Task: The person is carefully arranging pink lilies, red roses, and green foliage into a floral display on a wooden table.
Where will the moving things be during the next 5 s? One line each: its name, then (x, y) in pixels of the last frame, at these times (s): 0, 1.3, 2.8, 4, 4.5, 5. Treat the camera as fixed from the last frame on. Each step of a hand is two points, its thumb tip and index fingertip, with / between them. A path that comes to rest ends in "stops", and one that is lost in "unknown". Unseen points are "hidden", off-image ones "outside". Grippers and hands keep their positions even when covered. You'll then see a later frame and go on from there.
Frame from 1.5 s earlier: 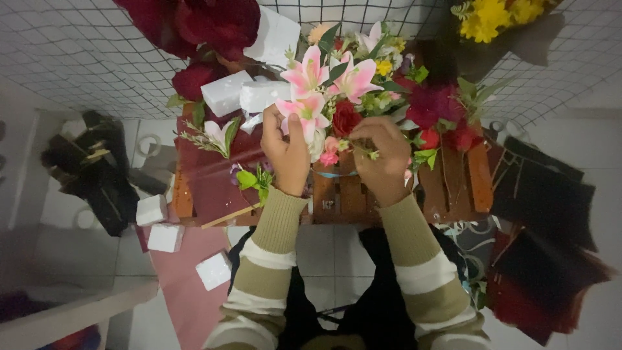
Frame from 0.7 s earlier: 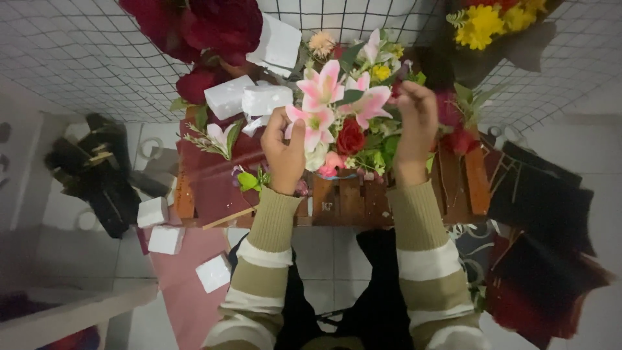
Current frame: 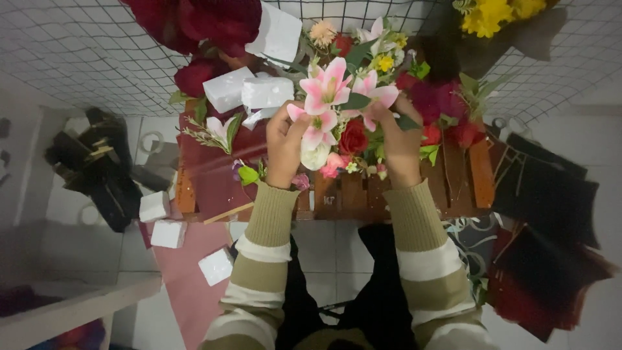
bouquet of pink lilies and roses: (342, 115) (351, 114) (359, 115) (357, 109) (356, 108) (349, 107)
left hand: (308, 114)/(311, 112) (331, 129)/(332, 118) (343, 121)/(337, 106) (340, 127)/(333, 117) (342, 125)/(336, 115) (334, 127)/(328, 116)
right hand: (376, 102)/(372, 97) (397, 126)/(390, 123) (377, 131)/(358, 128) (354, 147)/(347, 138) (348, 147)/(347, 136) (350, 150)/(353, 139)

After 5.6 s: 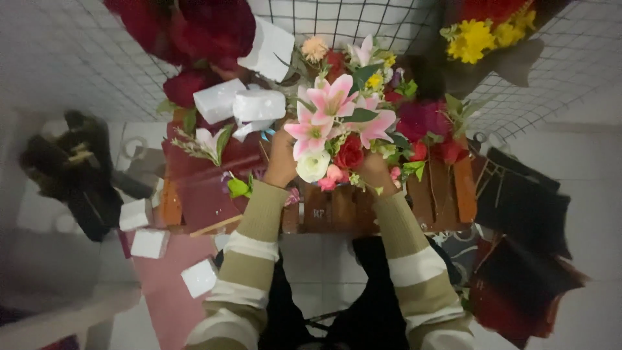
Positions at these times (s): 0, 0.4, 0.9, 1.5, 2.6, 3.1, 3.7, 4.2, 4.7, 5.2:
left hand: (325, 147)/(319, 134) (333, 137)/(330, 123) (326, 134)/(324, 121) (323, 137)/(322, 122) (320, 137)/(319, 121) (319, 135)/(315, 123) (310, 129)/(312, 128) (322, 136)/(318, 124) (322, 136)/(320, 124) (316, 126)/(319, 116)
right hand: (363, 145)/(357, 137) (373, 150)/(358, 153) (377, 134)/(356, 133) (378, 129)/(350, 129) (369, 136)/(359, 127) (370, 132)/(356, 127) (374, 164)/(367, 143) (352, 155)/(354, 141) (352, 155)/(358, 149) (354, 147)/(350, 138)

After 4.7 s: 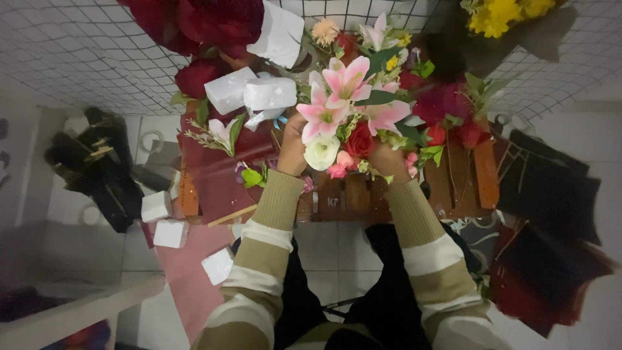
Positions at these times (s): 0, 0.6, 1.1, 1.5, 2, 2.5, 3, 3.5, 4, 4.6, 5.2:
bouquet of pink lilies and roses: (353, 115) (353, 117) (347, 111) (343, 106) (351, 104) (348, 105) (346, 102) (343, 94) (341, 91) (344, 92) (347, 81)
left hand: (329, 127)/(327, 114) (322, 117)/(325, 106) (307, 110)/(315, 99) (292, 108)/(306, 96) (314, 122)/(312, 98) (321, 128)/(313, 95) (318, 120)/(297, 85) (305, 111)/(300, 90) (300, 118)/(296, 100) (310, 116)/(303, 100) (307, 96)/(308, 89)
right hand: (362, 145)/(368, 138) (364, 137)/(360, 128) (365, 132)/(368, 125) (366, 133)/(369, 125) (388, 130)/(383, 118) (396, 117)/(388, 109) (371, 138)/(375, 127) (387, 127)/(376, 129) (376, 114)/(374, 106) (365, 107)/(366, 115) (360, 109)/(355, 108)

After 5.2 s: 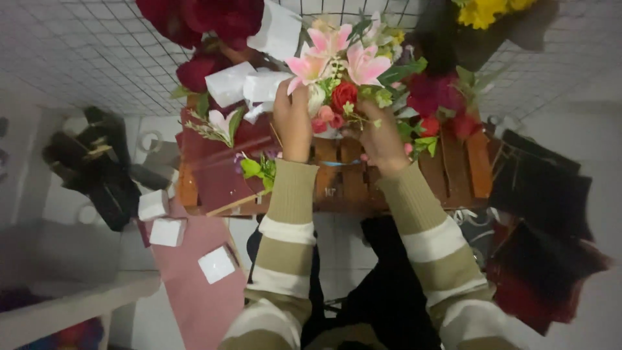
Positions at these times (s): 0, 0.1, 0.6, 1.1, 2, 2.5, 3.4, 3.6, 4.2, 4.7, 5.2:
left hand: (304, 91)/(306, 85) (307, 92)/(307, 87) (313, 100)/(315, 101) (309, 101)/(307, 90) (308, 102)/(313, 97) (312, 101)/(297, 94) (308, 101)/(302, 89) (314, 101)/(301, 87) (308, 104)/(294, 90) (309, 103)/(297, 92) (324, 102)/(324, 103)
right hand: (355, 103)/(351, 103) (355, 101)/(349, 102) (351, 96)/(349, 106) (348, 99)/(348, 92) (354, 109)/(363, 100) (347, 108)/(348, 97) (357, 110)/(357, 89) (357, 110)/(363, 90) (355, 113)/(371, 93) (356, 113)/(372, 94) (356, 111)/(363, 95)

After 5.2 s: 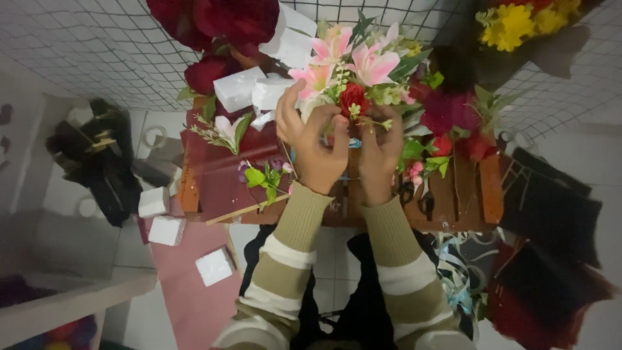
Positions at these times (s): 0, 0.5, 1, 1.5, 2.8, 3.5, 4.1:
bouquet of pink lilies and roses: (350, 81) (343, 76) (350, 74) (351, 71) stops
left hand: (338, 112)/(337, 113) (331, 112)/(330, 110) (334, 108)/(334, 104) (332, 104)/(329, 97) (337, 118)/(341, 118) (345, 119)/(341, 119) (346, 127)/(338, 118)
right hand: (369, 121)/(378, 104) (347, 121)/(375, 96) (371, 120)/(389, 113) (345, 132)/(351, 119) (354, 121)/(350, 116) (356, 114)/(348, 117) (354, 113)/(350, 117)

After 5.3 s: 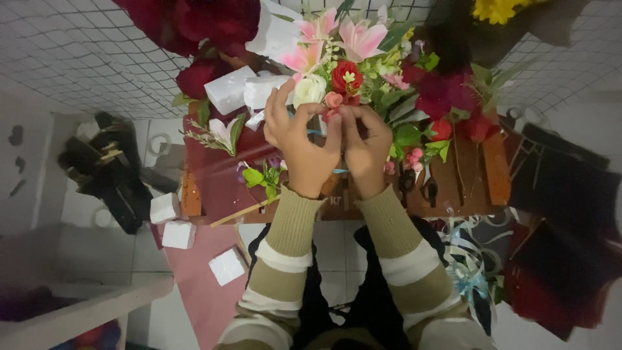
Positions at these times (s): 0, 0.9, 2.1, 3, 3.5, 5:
left hand: (335, 113)/(326, 115) (329, 118)/(325, 115) (312, 110)/(318, 117) (325, 115)/(325, 124) (326, 118)/(325, 122) (345, 106)/(333, 106)
right hand: (343, 107)/(336, 114) (342, 107)/(332, 114) (343, 114)/(333, 109) (345, 96)/(335, 96) (344, 99)/(336, 93) (349, 108)/(341, 101)

